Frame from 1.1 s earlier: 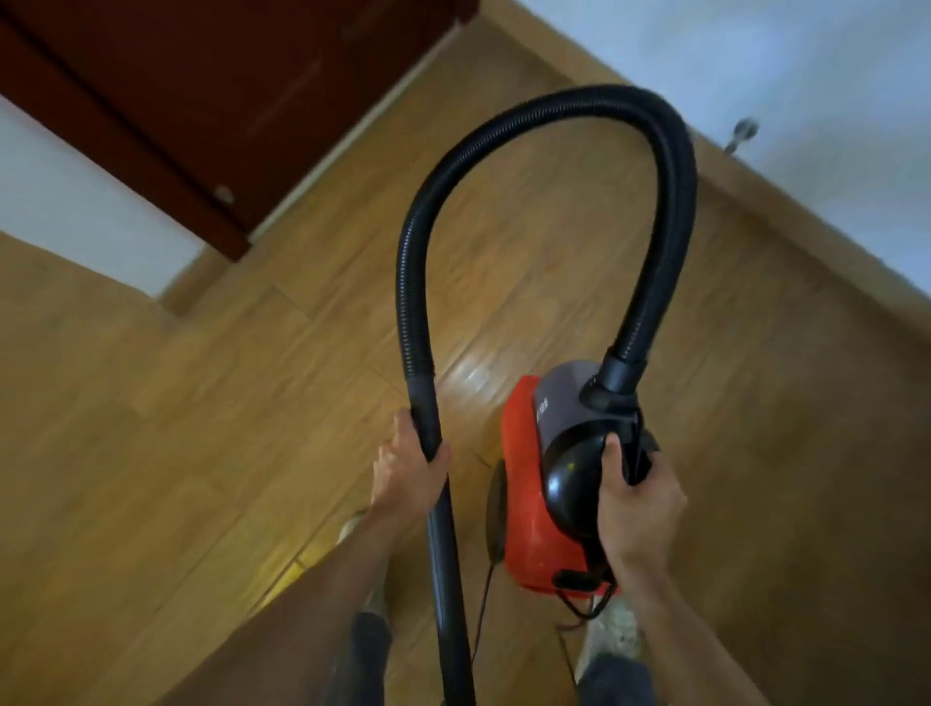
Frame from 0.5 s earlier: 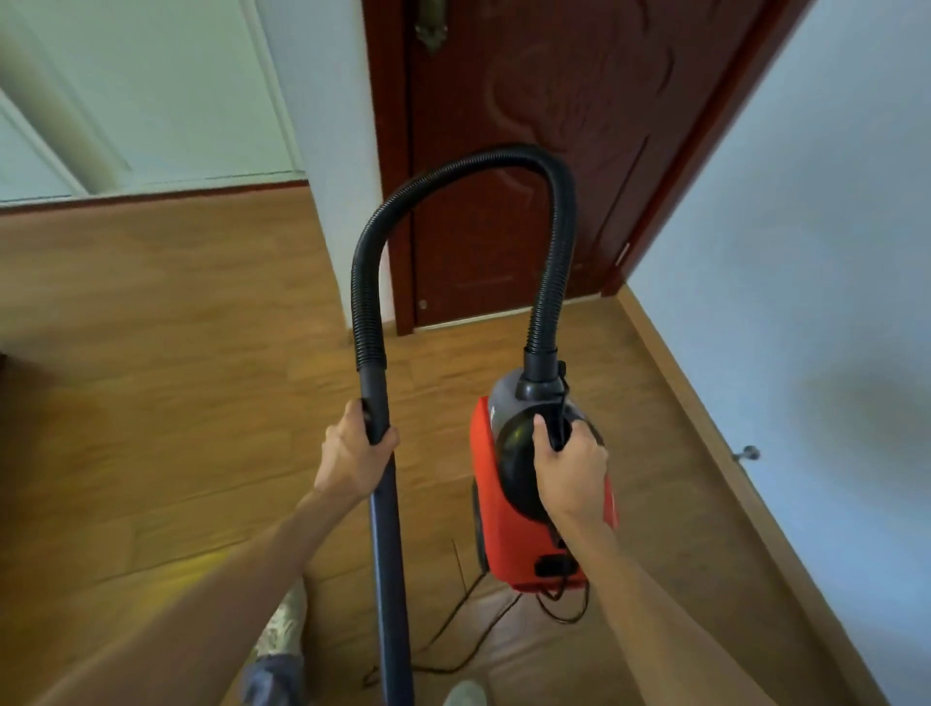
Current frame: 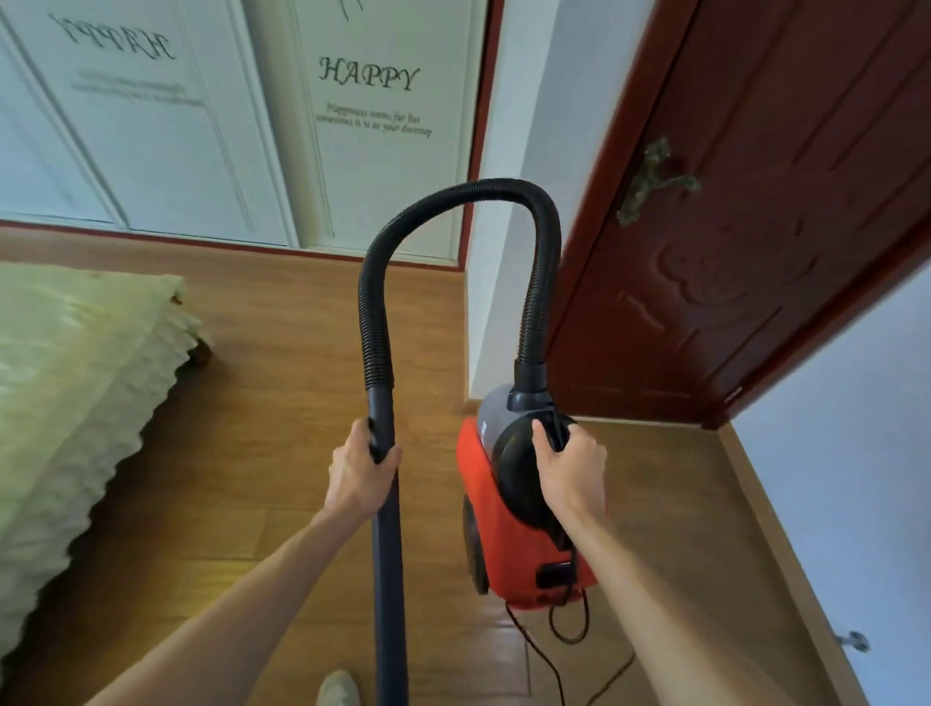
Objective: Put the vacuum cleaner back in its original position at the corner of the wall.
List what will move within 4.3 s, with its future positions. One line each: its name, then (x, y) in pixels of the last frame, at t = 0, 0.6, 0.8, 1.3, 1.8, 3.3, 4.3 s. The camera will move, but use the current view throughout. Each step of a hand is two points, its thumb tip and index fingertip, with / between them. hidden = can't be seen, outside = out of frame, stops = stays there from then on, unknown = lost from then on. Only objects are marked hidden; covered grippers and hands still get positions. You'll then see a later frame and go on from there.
red and black vacuum cleaner with hose: (521, 501) (262, 358) (198, 317) (138, 215) (164, 142) (69, 8) outside
left hand: (396, 444)/(379, 435) (115, 320)/(91, 304) (35, 283)/outside outside (39, 111)/outside outside outside
right hand: (541, 419)/(552, 445) (266, 262)/(288, 255) (200, 219)/(226, 218) (115, 114)/(144, 116) (132, 63)/(154, 62) outside outside

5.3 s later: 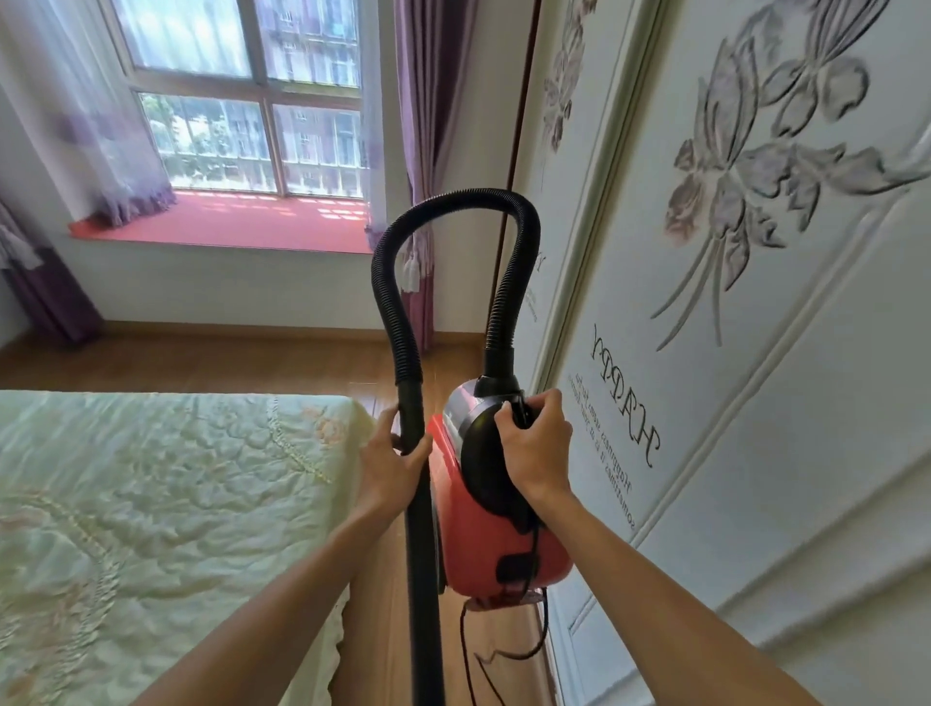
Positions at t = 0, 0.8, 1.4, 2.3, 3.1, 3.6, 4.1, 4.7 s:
red and black vacuum cleaner with hose: (492, 495) (483, 329) (478, 286) (460, 273) (467, 301) (464, 337) (467, 357) (467, 366)
left hand: (432, 429)/(409, 397) (439, 301)/(423, 281) (442, 265)/(428, 252) (433, 258)/(423, 250) (444, 305)/(437, 296) (444, 340)/(440, 334) (445, 357)/(439, 351) (441, 367)/(435, 362)
right hand: (506, 401)/(525, 401) (495, 278)/(506, 279) (481, 250)/(491, 252) (469, 250)/(476, 252) (469, 290)/(474, 290) (467, 327)/(471, 327) (468, 341)/(473, 343) (470, 344)/(474, 345)

